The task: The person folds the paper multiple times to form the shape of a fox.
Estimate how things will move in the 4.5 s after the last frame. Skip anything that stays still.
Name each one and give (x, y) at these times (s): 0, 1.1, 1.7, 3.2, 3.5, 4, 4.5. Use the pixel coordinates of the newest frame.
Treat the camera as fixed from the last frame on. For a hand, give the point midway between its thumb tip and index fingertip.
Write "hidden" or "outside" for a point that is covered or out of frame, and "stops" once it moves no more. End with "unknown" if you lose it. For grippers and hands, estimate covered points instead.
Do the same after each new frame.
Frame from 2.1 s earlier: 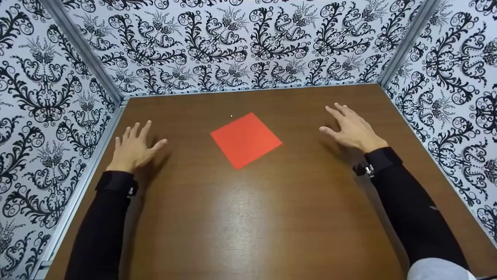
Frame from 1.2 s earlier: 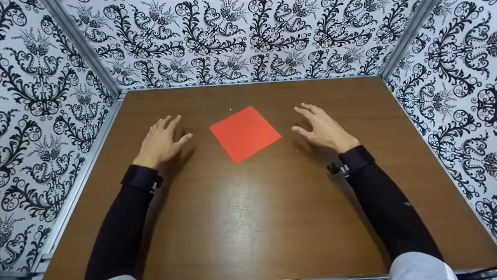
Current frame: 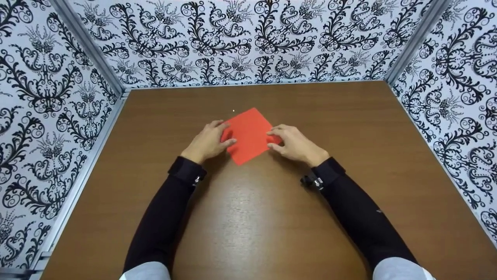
red square sheet of origami paper: (249, 135) (249, 136) (253, 140) (261, 146) stops
left hand: (234, 134) (240, 140) (243, 145) (250, 162) (250, 162) (249, 158) (254, 152)
right hand: (269, 141) (268, 149) (274, 147) (275, 161) stops

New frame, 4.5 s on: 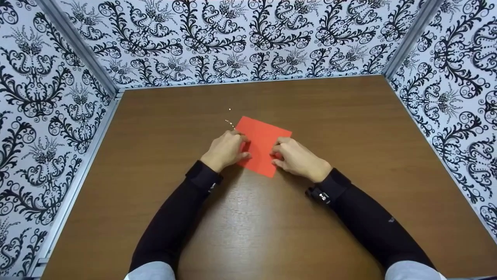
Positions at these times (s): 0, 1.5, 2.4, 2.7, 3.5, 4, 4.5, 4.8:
left hand: (251, 151) (244, 142) (244, 127) (244, 127) (246, 126) (245, 126) (242, 118) (243, 116)

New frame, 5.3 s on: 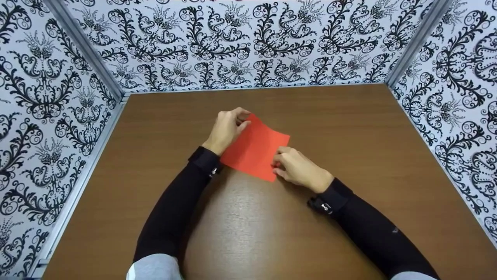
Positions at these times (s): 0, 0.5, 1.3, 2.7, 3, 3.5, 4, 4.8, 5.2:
red square sheet of origami paper: (256, 149) (257, 150) (261, 156) (266, 156) stops
left hand: (251, 119) (255, 124) (262, 139) (261, 168) (264, 172) (265, 177) stops

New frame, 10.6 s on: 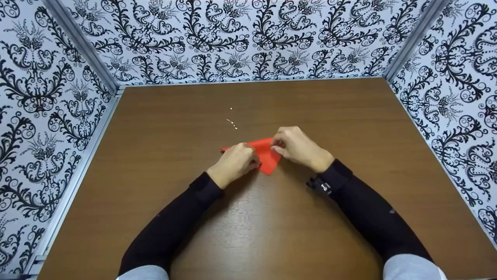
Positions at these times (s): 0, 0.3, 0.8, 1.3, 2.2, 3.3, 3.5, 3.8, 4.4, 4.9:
right hand: (273, 149) (266, 141) (262, 142) (261, 142) (263, 140) (275, 136) (277, 135) (280, 135) (289, 134) (296, 132)

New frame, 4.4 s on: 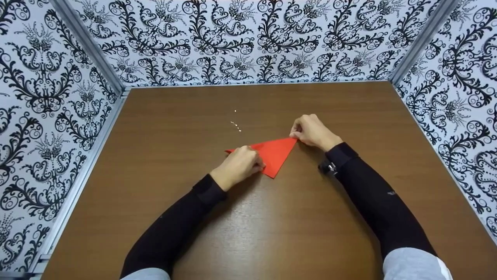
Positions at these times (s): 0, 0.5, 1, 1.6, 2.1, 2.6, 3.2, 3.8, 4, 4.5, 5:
left hand: (264, 170) (265, 170) (265, 170) (264, 171) (264, 171) (264, 169) (266, 153) (262, 153) (261, 153) (258, 153) (255, 154)
right hand: (293, 137) (300, 135) (305, 133) (283, 147) (277, 161) stops

